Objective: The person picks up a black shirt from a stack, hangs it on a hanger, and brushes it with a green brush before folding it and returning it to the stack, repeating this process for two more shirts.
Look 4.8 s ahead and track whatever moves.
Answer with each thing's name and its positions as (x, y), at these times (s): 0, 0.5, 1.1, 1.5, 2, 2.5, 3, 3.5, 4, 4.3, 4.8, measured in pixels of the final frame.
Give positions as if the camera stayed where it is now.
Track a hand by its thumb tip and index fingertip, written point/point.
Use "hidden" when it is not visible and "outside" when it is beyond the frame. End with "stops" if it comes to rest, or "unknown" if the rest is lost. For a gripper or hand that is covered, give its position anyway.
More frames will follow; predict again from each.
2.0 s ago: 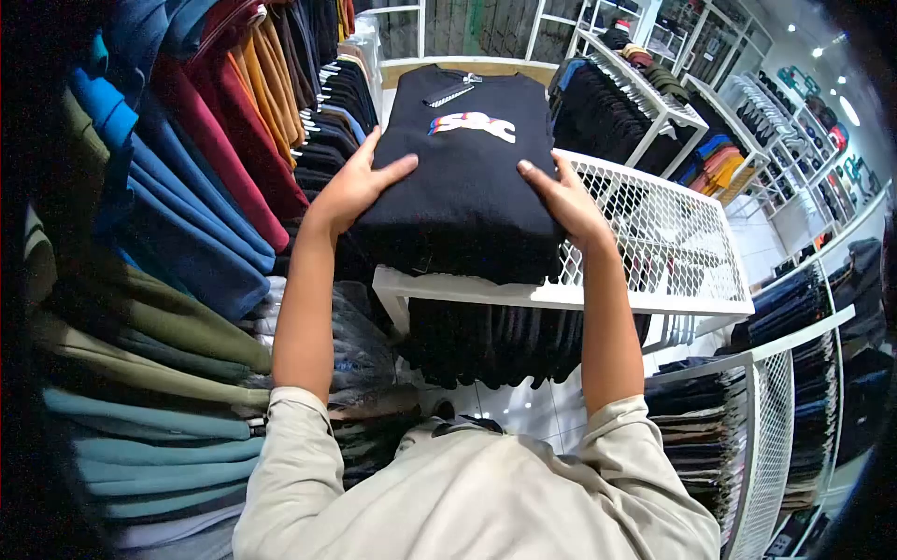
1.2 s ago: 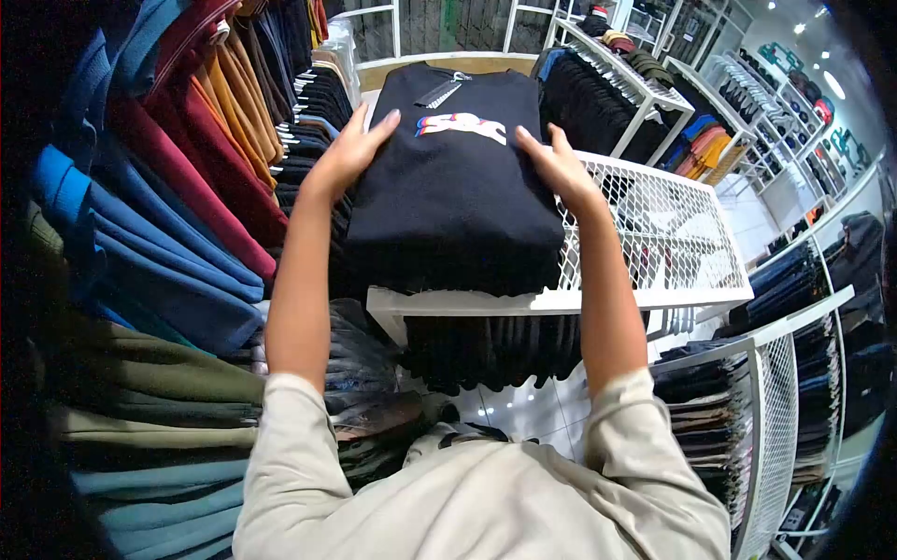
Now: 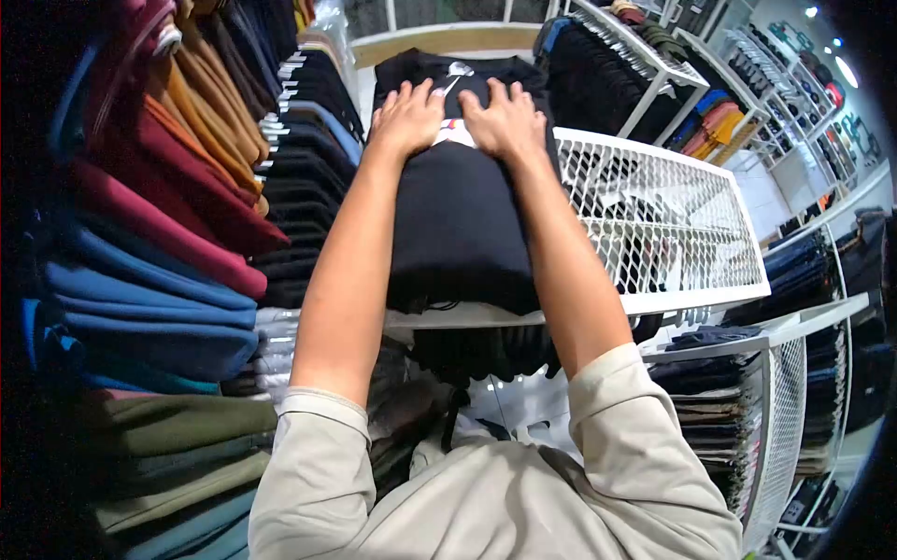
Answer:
black T-shirt with blue oval logo: hidden hidden (660, 325) (654, 313) (661, 327) (666, 342) (692, 468) (695, 542) outside (718, 558) (711, 554)
white hanger with red label: hidden hidden hidden hidden hidden (679, 293) (718, 436) (727, 528) (733, 549) (734, 543) (730, 537)
green brush: hidden (742, 558) (742, 558) (742, 558) (742, 558) (742, 558) (742, 558) (742, 558) (741, 555) outside outside
left hand: (436, 99)/(426, 82) (572, 321)/(581, 281) (651, 347)/(655, 332) (650, 334)/(653, 311) (651, 341)/(656, 317) (655, 364)/(660, 334) (707, 436)/(726, 413) (721, 537)/(732, 529) (732, 556)/(730, 547) (733, 548)/(729, 543) (730, 541)/(724, 536)
right hand: (464, 95)/(498, 78) (587, 325)/(593, 294) (659, 336)/(661, 328) (653, 312)/(662, 298) (672, 303)/(670, 305) (674, 359)/(674, 362) (700, 479)/(703, 481) (711, 554)/(719, 555) (742, 554)/(748, 558) (746, 559)/outside outside

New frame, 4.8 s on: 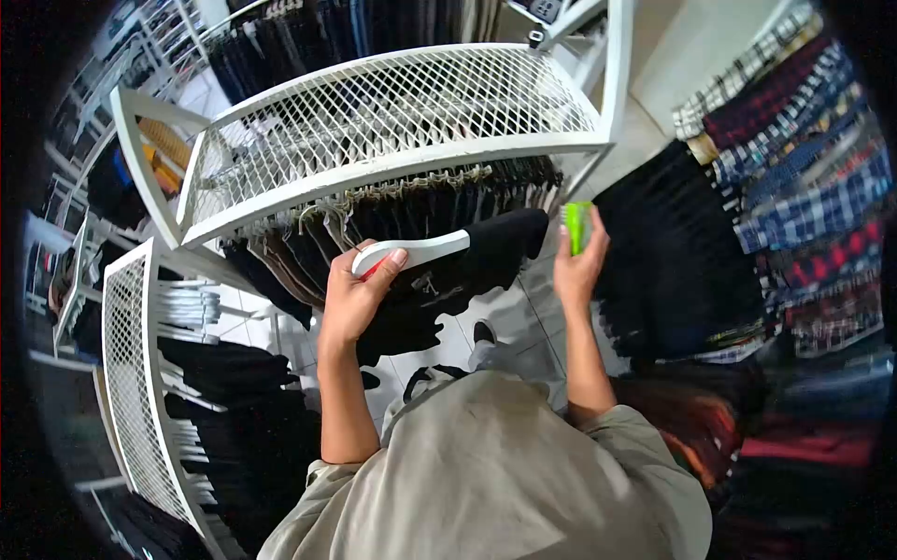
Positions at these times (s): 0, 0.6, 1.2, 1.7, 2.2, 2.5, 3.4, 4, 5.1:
black T-shirt with blue oval logo: (442, 287) (417, 334) (412, 333) (404, 338) (406, 338) (413, 331) (412, 324) (382, 309) (377, 323)
white hanger with red label: (399, 252) (366, 290) (374, 300) (364, 308) (362, 320) (374, 330) (407, 338) (411, 336) (419, 350)
green brush: (575, 227) (588, 263) (559, 286) (558, 276) (534, 279) (525, 261) (487, 292) (543, 241) (585, 256)
left hand: (405, 252)/(400, 264) (368, 288)/(371, 297) (376, 298)/(375, 312) (366, 309)/(368, 316) (379, 333)/(371, 325) (383, 339)/(378, 322) (377, 354)/(414, 320) (384, 350)/(416, 325) (393, 360)/(428, 341)
right hand: (563, 226)/(594, 206) (571, 262)/(608, 243) (536, 292)/(578, 265) (539, 281)/(578, 255) (520, 287)/(553, 254) (514, 267)/(540, 235) (483, 308)/(496, 265) (535, 254)/(548, 221) (578, 263)/(598, 235)

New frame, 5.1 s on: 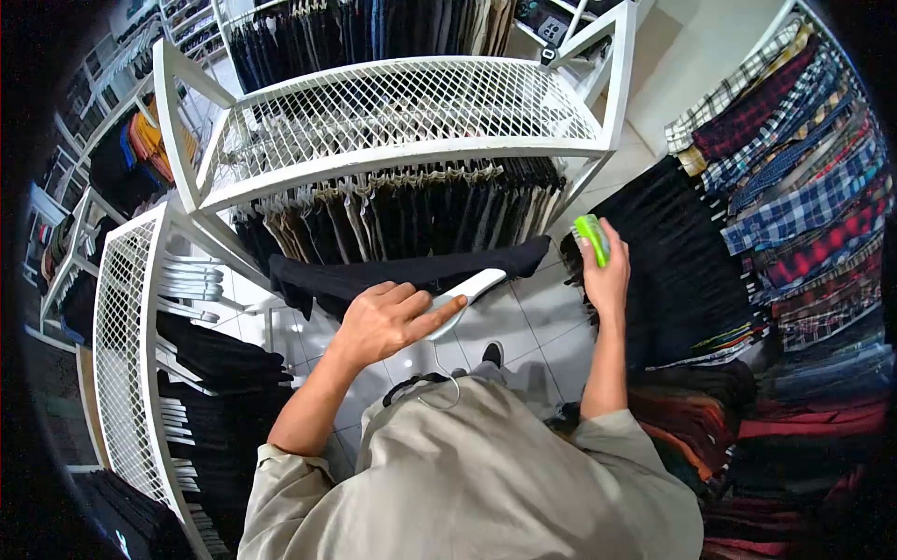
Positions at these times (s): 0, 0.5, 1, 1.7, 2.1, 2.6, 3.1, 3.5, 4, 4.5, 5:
black T-shirt with blue oval logo: (413, 276) (510, 318) (520, 325) (475, 284) (445, 292) (425, 305) (429, 310) (448, 293) (423, 284) stops
white hanger with red label: (451, 304) (548, 250) (544, 210) (440, 230) (399, 249) (388, 263) (391, 279) (403, 288) (430, 309) (426, 318) (428, 317)
green brush: (591, 239) (603, 306) (591, 284) (575, 252) (586, 247) (572, 241) (558, 245) (553, 237) (542, 225) (551, 226) (566, 234)
left hand: (423, 315)/(463, 292) (545, 278)/(548, 221) (552, 233)/(546, 197) (432, 225)/(441, 237) (385, 242)/(404, 253) (376, 257)/(392, 267) (409, 287)/(401, 277) (418, 298)/(417, 277) (406, 321)/(434, 284) (405, 323)/(437, 299) (410, 318)/(443, 299)
right hand: (586, 243)/(603, 220) (572, 354)/(577, 295) (570, 289)/(583, 264) (553, 258)/(599, 234) (569, 246)/(610, 233) (557, 239)/(593, 225) (547, 247)/(579, 227) (543, 237)/(573, 220) (536, 231)/(553, 202) (547, 230)/(560, 211) (561, 239)/(576, 221)

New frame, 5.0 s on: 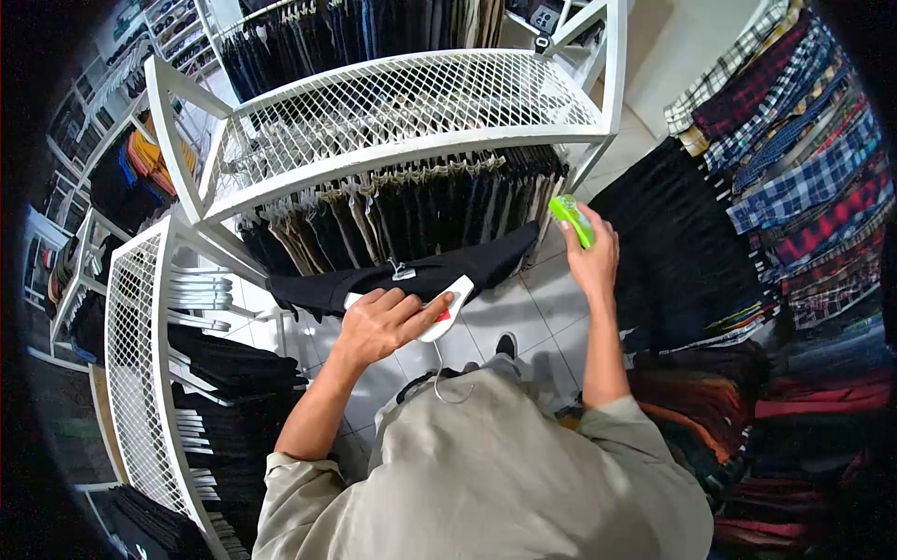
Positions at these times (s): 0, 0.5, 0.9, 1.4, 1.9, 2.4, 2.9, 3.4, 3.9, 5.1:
black T-shirt with blue oval logo: (428, 273) (420, 274) (446, 278) (441, 291) (450, 273) (500, 221) (468, 231) (340, 295) (276, 380) (361, 53)
white hanger with red label: (439, 311) (428, 308) (402, 280) (395, 234) (410, 217) (464, 181) (447, 191) (289, 231) (215, 296) outside
green brush: (572, 220) (561, 229) (562, 230) (570, 218) (575, 208) (574, 127) (544, 101) (558, 101) stops
left hand: (421, 313)/(452, 292) (409, 313)/(440, 291) (404, 293)/(409, 255) (404, 234)/(403, 258) (422, 220)/(417, 242) (481, 183)/(468, 197) (473, 209)/(449, 196) (302, 236)/(243, 225) (224, 316)/(208, 301) outside/(253, 7)
right hand: (567, 225)/(581, 206) (555, 238)/(568, 216) (552, 244)/(575, 217) (552, 227)/(586, 211) (555, 218)/(590, 198) (576, 129)/(591, 115) (532, 103)/(547, 86) (369, 268)/(372, 252) (298, 298)/(289, 276) outside

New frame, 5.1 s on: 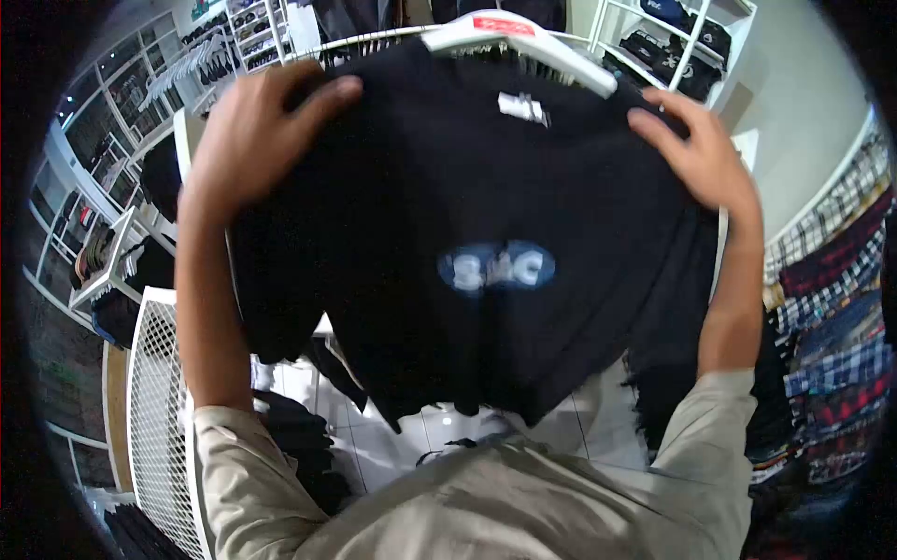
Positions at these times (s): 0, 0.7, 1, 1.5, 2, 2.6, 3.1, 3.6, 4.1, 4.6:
black T-shirt with blue oval logo: (484, 245) (473, 228) (470, 230) (470, 230) (471, 222) (466, 228) (475, 238) (474, 235) (462, 249) (463, 288)
white hanger with red label: (505, 31) (472, 113) (469, 121) (479, 121) (477, 139) hidden hidden hidden hidden hidden
left hand: (348, 93)/(314, 95) (424, 126)/(402, 131) (418, 125)/(401, 134) (408, 122)/(397, 132) (410, 104)/(404, 112) (398, 110)/(389, 118) (421, 138)/(410, 138) (485, 268)/(467, 240) (440, 307)/(426, 309) (469, 368)/(450, 371)
right hand: (634, 123)/(642, 100) (478, 111)/(487, 109) (465, 98)/(470, 91) (473, 95)/(475, 85) (449, 120)/(445, 110) (457, 169)/(437, 167) (535, 151)/(545, 143) (558, 148)/(563, 145) (560, 191)/(562, 181) (510, 392)/(512, 381)

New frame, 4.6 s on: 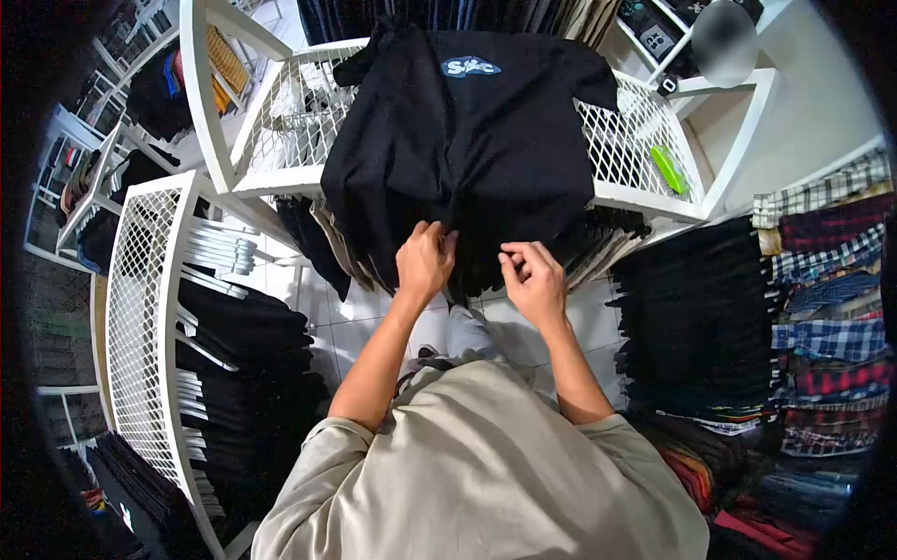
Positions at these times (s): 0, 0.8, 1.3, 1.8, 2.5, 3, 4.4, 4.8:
black T-shirt with blue oval logo: (462, 147) (467, 154) (468, 154) (470, 141) (473, 112) (470, 125) (453, 135) (453, 135)
white hanger with red label: hidden hidden hidden hidden (454, 156) (512, 190) (252, 329) (228, 323)
left hand: (461, 232)/(440, 236) (458, 219)/(452, 242) (398, 257)/(399, 209) (420, 211)/(405, 147) (427, 155)/(426, 141) (410, 150)/(411, 127) (256, 343)/(228, 332) (255, 341)/(250, 327)
right hand: (504, 258)/(507, 246) (499, 284)/(505, 269) (566, 239)/(569, 232) (569, 203)/(576, 174) (446, 158)/(472, 141) (541, 280)/(560, 270) (330, 331)/(318, 320) (269, 334)/(261, 321)

